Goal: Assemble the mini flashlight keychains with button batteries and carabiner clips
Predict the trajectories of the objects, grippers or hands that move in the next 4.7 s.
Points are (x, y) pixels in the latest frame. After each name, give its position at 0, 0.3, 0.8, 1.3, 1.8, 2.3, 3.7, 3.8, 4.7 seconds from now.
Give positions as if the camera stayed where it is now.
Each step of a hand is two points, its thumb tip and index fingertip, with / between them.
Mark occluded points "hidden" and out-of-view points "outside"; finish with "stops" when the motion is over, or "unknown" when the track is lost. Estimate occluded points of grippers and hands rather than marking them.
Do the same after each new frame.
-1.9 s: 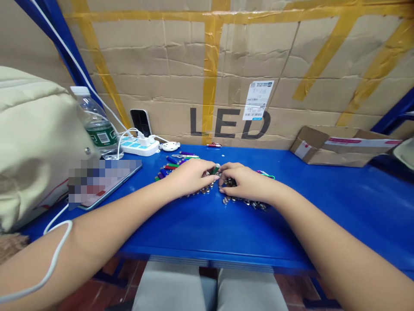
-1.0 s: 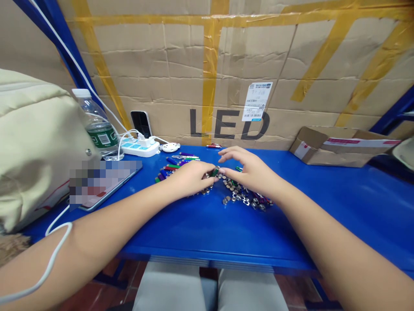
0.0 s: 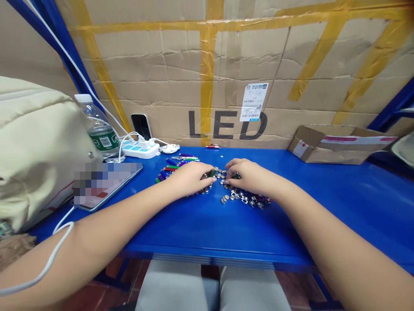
green mini flashlight body: (212, 174) (212, 173) (215, 176) (215, 176) (216, 176) (222, 175) (219, 165) (216, 164) (212, 171)
silver flashlight end cap: hidden hidden (226, 173) (225, 174) (224, 175) (226, 175) (225, 164) (222, 162) (220, 168)
left hand: (216, 179)/(208, 181) (216, 178)/(209, 181) (219, 181)/(219, 179) (219, 179)/(221, 179) (216, 180)/(218, 180) (216, 174)/(219, 174) (220, 169)/(223, 164) (218, 168)/(221, 162) (218, 174)/(221, 169)
right hand: (228, 181)/(228, 183) (229, 174)/(227, 177) (230, 173)/(225, 173) (231, 174)/(226, 175) (228, 175)/(226, 179) (227, 175)/(230, 179) (230, 155)/(234, 172) (232, 155)/(234, 168) (229, 168)/(230, 171)

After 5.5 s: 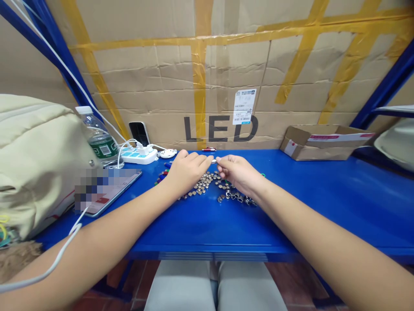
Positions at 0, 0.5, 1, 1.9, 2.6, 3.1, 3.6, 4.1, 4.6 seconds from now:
green mini flashlight body: (213, 161) (211, 170) (215, 166) (214, 165) hidden hidden (208, 165) (208, 167) (207, 169)
green carabiner clip: hidden hidden hidden hidden hidden hidden (230, 175) (226, 187) (221, 204)
silver flashlight end cap: (216, 161) (216, 170) (218, 165) (217, 164) hidden hidden (215, 163) (215, 164) (214, 166)
left hand: (208, 163)/(211, 160) (213, 173)/(220, 172) (207, 166)/(213, 163) (210, 166)/(214, 162) (216, 174)/(218, 172) (215, 168)/(216, 165) (211, 168)/(212, 164) (215, 169)/(209, 174) (213, 172)/(205, 178)
right hand: (214, 157)/(220, 166) (219, 170)/(222, 176) (215, 163)/(219, 173) (216, 156)/(222, 177) (216, 158)/(224, 177) (219, 151)/(225, 175) (235, 177)/(232, 177) (218, 168)/(219, 172) (216, 169)/(216, 175)

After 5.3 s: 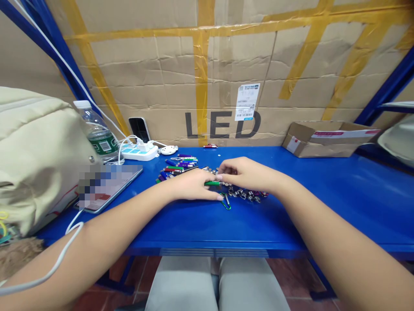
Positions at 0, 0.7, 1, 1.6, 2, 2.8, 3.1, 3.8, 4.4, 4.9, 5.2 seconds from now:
green mini flashlight body: (212, 183) (211, 174) (205, 156) (205, 161) (212, 160) (210, 164) (213, 148) (200, 148) stops
green carabiner clip: (226, 201) (225, 187) (219, 164) (219, 160) (220, 157) (224, 164) (224, 141) (187, 150) stops
purple mini flashlight body: hidden hidden hidden hidden hidden hidden hidden (195, 169) (200, 168) (204, 169) (206, 167)
silver flashlight end cap: (221, 183) (221, 172) hidden hidden hidden (217, 164) (217, 142) hidden hidden hidden hidden
left hand: (223, 198)/(212, 193) (225, 181)/(209, 184) (216, 157)/(205, 166) (217, 160)/(202, 169) (216, 163)/(207, 175) (213, 155)/(213, 157) (210, 149)/(201, 134) (203, 172)/(199, 173) (204, 169)/(200, 171) (209, 172)/(207, 170) (211, 171)/(210, 169)
right hand: (218, 177)/(219, 178) (220, 162)/(218, 168) (217, 167)/(217, 166) (214, 173)/(218, 173) (220, 162)/(224, 169) (222, 165)/(233, 175) (228, 146)/(222, 145) (225, 166)/(220, 167) (217, 177)/(213, 177) (217, 178)/(213, 178) (216, 175)/(215, 175)

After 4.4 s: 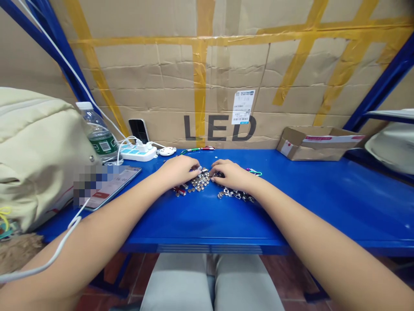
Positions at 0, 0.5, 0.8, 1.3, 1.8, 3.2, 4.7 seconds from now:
purple mini flashlight body: (197, 169) (201, 169) (203, 168) (203, 168) (203, 167) (206, 171) (207, 173)
left hand: (201, 170)/(197, 172) (206, 173)/(204, 171) (208, 172)/(207, 170) (208, 170)/(208, 170) (209, 170)/(209, 169) (208, 174)/(212, 172) (210, 178)/(211, 175)
right hand: (213, 178)/(209, 178) (213, 178)/(209, 179) (212, 176)/(211, 176) (211, 167)/(208, 166) (214, 167)/(211, 163) (215, 178)/(215, 179) (209, 182)/(206, 180)

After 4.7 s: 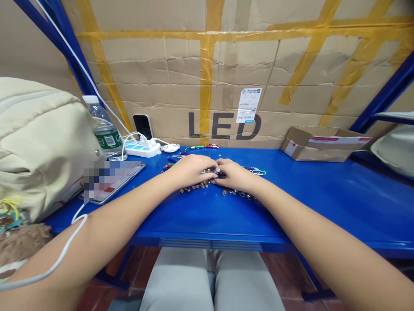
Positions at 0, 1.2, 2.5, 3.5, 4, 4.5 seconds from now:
purple mini flashlight body: (213, 170) (213, 167) (209, 164) (208, 165) (206, 160) (206, 159)
left hand: (216, 175)/(216, 173) (215, 172)/(216, 171) (212, 168)/(214, 168) (211, 169)/(212, 169) (211, 166)/(213, 159) (211, 164)/(213, 159)
right hand: (214, 179)/(211, 177) (215, 175)/(211, 172) (218, 164)/(215, 166) (216, 162)/(215, 162) (232, 157)/(232, 157) (233, 169)/(232, 169)

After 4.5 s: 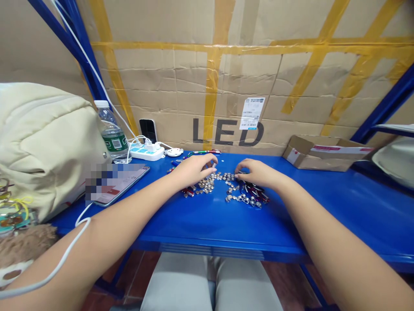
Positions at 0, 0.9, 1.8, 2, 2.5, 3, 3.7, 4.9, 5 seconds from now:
purple mini flashlight body: (211, 164) (213, 169) (215, 171) (215, 171) (216, 172) (216, 170) (215, 168) (216, 162) (218, 163)
silver flashlight end cap: (236, 175) (222, 168) (220, 169) (219, 168) (222, 167) (220, 167) (221, 166) (222, 161) (223, 162)
left hand: (215, 169)/(218, 165) (218, 178)/(222, 167) (218, 176)/(218, 171) (218, 176)/(218, 172) (219, 176)/(220, 174) (220, 173)/(220, 172) (221, 171)/(223, 168) (219, 164)/(224, 159) (220, 165)/(224, 160)
right hand: (236, 175)/(235, 175) (224, 172)/(221, 168) (222, 171)/(220, 171) (223, 170)/(220, 169) (223, 167)/(222, 166) (222, 168)/(219, 166) (223, 165)/(223, 165) (223, 160)/(226, 169) (224, 160)/(226, 173)

